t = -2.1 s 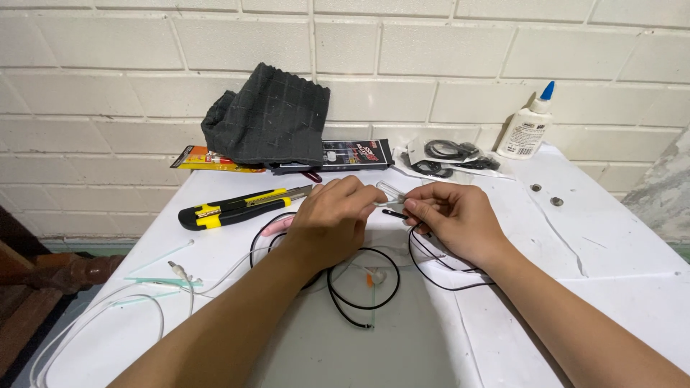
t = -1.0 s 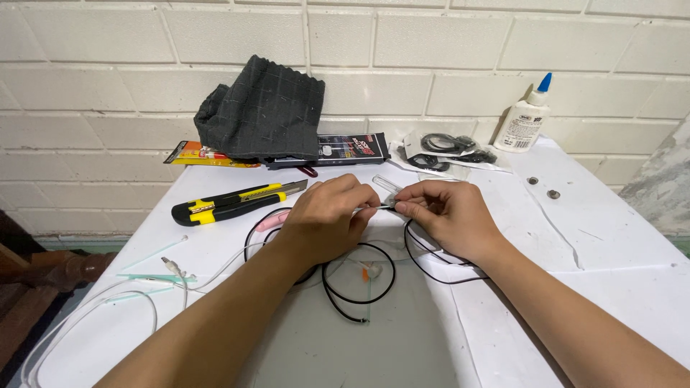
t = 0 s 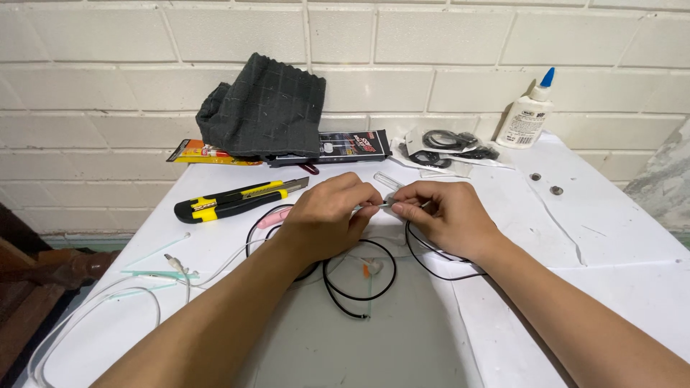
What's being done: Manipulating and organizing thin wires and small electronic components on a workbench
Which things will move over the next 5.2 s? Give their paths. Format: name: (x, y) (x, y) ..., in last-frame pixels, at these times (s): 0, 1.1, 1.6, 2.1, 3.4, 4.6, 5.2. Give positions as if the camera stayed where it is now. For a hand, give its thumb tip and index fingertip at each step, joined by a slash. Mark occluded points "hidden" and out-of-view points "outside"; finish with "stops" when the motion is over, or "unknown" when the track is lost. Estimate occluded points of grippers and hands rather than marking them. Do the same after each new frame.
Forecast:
thin cotton swab: (377, 206) (380, 210) (379, 210) (382, 210) (378, 193) (382, 192) (384, 192)
small grey silicone ear tip: (389, 200) (390, 207) (391, 209) (389, 208) (393, 193) stops
left hand: (373, 206)/(368, 209) (373, 210)/(369, 212) (371, 211)/(366, 214) (377, 207)/(367, 214) (371, 187)/(364, 193) (379, 190)/(375, 189) (378, 191)/(373, 197)
right hand: (396, 209)/(392, 203) (396, 213)/(395, 211) (401, 210)/(393, 208) (393, 215)/(386, 206) (405, 190)/(400, 202) (411, 181)/(406, 193) (405, 191)/(399, 184)

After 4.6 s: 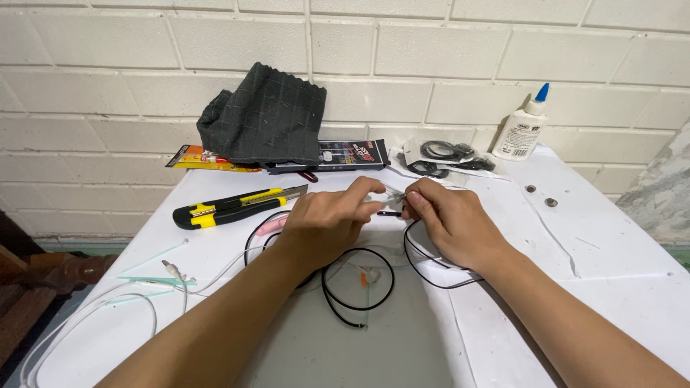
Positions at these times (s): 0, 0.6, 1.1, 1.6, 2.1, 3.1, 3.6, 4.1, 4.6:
thin cotton swab: (382, 202) (384, 201) (383, 199) (382, 196) (381, 196) (370, 188) (375, 197) (380, 206) (381, 205)
small grey silicone ear tip: (399, 199) (394, 200) (399, 196) (400, 196) (401, 196) (401, 190) (415, 185) (400, 200) (393, 202)
left hand: (378, 199)/(375, 199) (378, 200)/(372, 206) (374, 199)/(369, 205) (370, 196)/(369, 200) (369, 195)/(367, 200) (359, 196)/(363, 193) (323, 174)/(324, 169) (363, 205)/(373, 202) (366, 202)/(376, 203)
right hand: (410, 191)/(404, 202) (404, 201)/(397, 193) (409, 195)/(409, 187) (409, 195)/(407, 188) (409, 194)/(406, 189) (408, 191)/(407, 183) (425, 191)/(420, 182) (412, 202)/(404, 191) (409, 208)/(403, 197)

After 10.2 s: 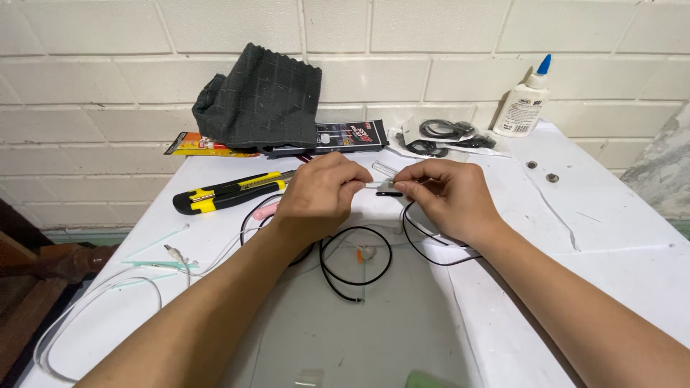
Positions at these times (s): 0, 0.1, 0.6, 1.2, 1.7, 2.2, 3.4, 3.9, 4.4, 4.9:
small grey silicone ear tip: (389, 183) (390, 182) (389, 182) (388, 186) (387, 185) (387, 184) (387, 183) (387, 183) (388, 182) (487, 130)
left hand: (362, 180)/(367, 181) (362, 181)/(367, 180) (361, 180)/(367, 181) (376, 187)/(378, 188) (375, 183)/(376, 186) (374, 183)/(375, 187) (370, 184)/(375, 184) (371, 185)/(375, 185) (373, 182)/(376, 184) (359, 200)/(362, 194)
right hand: (398, 184)/(397, 177) (400, 183)/(399, 177) (400, 184)/(397, 177) (397, 188)/(393, 181) (396, 187)/(393, 181) (396, 187)/(394, 181) (397, 184)/(394, 179) (397, 183)/(394, 179) (398, 182)/(397, 178) (489, 135)/(492, 127)

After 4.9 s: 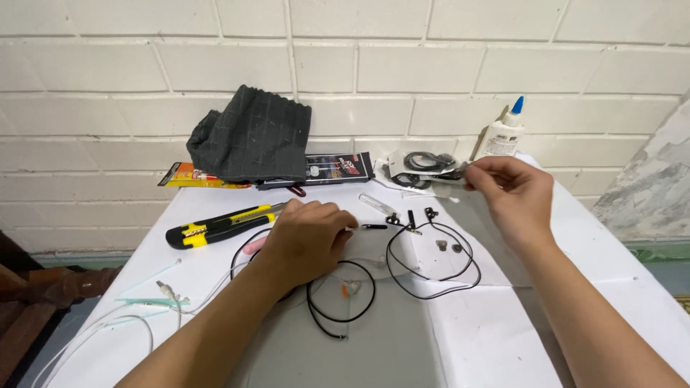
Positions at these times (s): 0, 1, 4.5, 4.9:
thin cotton swab: (352, 228) (335, 235) stops
left hand: (346, 233)/(348, 227) (417, 384)/(427, 379) (405, 354)/(412, 355) (330, 234)/(333, 224)
right hand: (466, 173)/(470, 166) (454, 188)/(463, 182) (432, 250)/(432, 254) (421, 234)/(418, 234)

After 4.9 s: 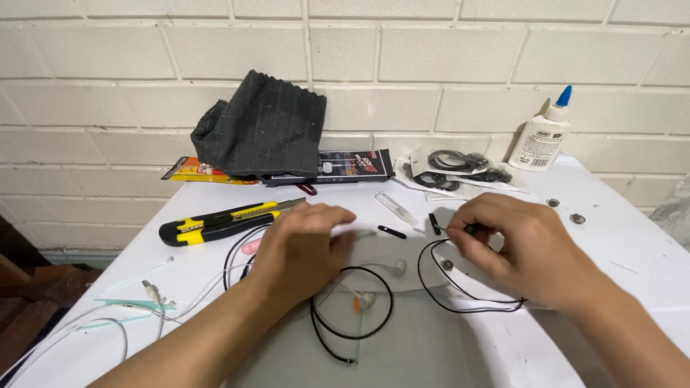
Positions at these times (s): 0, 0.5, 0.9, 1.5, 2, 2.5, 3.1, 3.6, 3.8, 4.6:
thin cotton swab: (361, 235) (379, 229) (390, 226) (401, 233) (403, 235) (400, 230) (396, 233) (395, 232) (391, 234) (386, 233)
black wired earphone: (458, 253) (441, 251) (424, 243) (420, 244) (420, 241) (422, 234) (418, 236) (416, 235) (414, 236) (419, 228)
left hand: (350, 235)/(353, 223) (354, 235)/(376, 226) (384, 229)/(386, 223) (391, 244)/(394, 232) (390, 241)/(392, 234) (386, 237)/(391, 231) (383, 235)/(385, 233) (384, 236)/(379, 239) stops
right hand: (458, 238)/(455, 238) (442, 244)/(433, 232) (425, 250)/(411, 222) (421, 251)/(412, 216) (420, 250)/(420, 207) (420, 241)/(433, 203) (418, 246)/(431, 204) (419, 244)/(426, 209) (418, 245)/(424, 209) (423, 236)/(420, 210)

